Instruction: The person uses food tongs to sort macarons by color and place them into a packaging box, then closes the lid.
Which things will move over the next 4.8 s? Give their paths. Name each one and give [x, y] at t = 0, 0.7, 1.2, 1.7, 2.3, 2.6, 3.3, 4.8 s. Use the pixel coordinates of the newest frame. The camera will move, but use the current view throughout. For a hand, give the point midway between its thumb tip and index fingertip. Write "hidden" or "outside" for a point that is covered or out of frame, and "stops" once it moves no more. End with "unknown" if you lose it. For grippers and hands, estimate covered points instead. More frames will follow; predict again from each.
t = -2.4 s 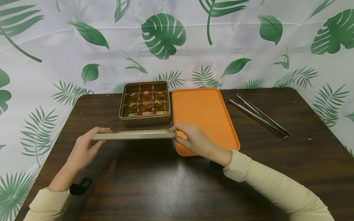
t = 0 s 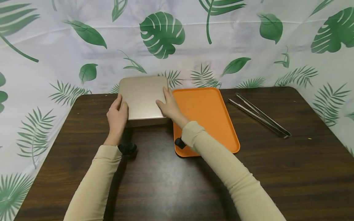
square gold metal lid: [144, 98] [145, 103] stops
left hand: [123, 96] [125, 100] [127, 101] [131, 102] unknown

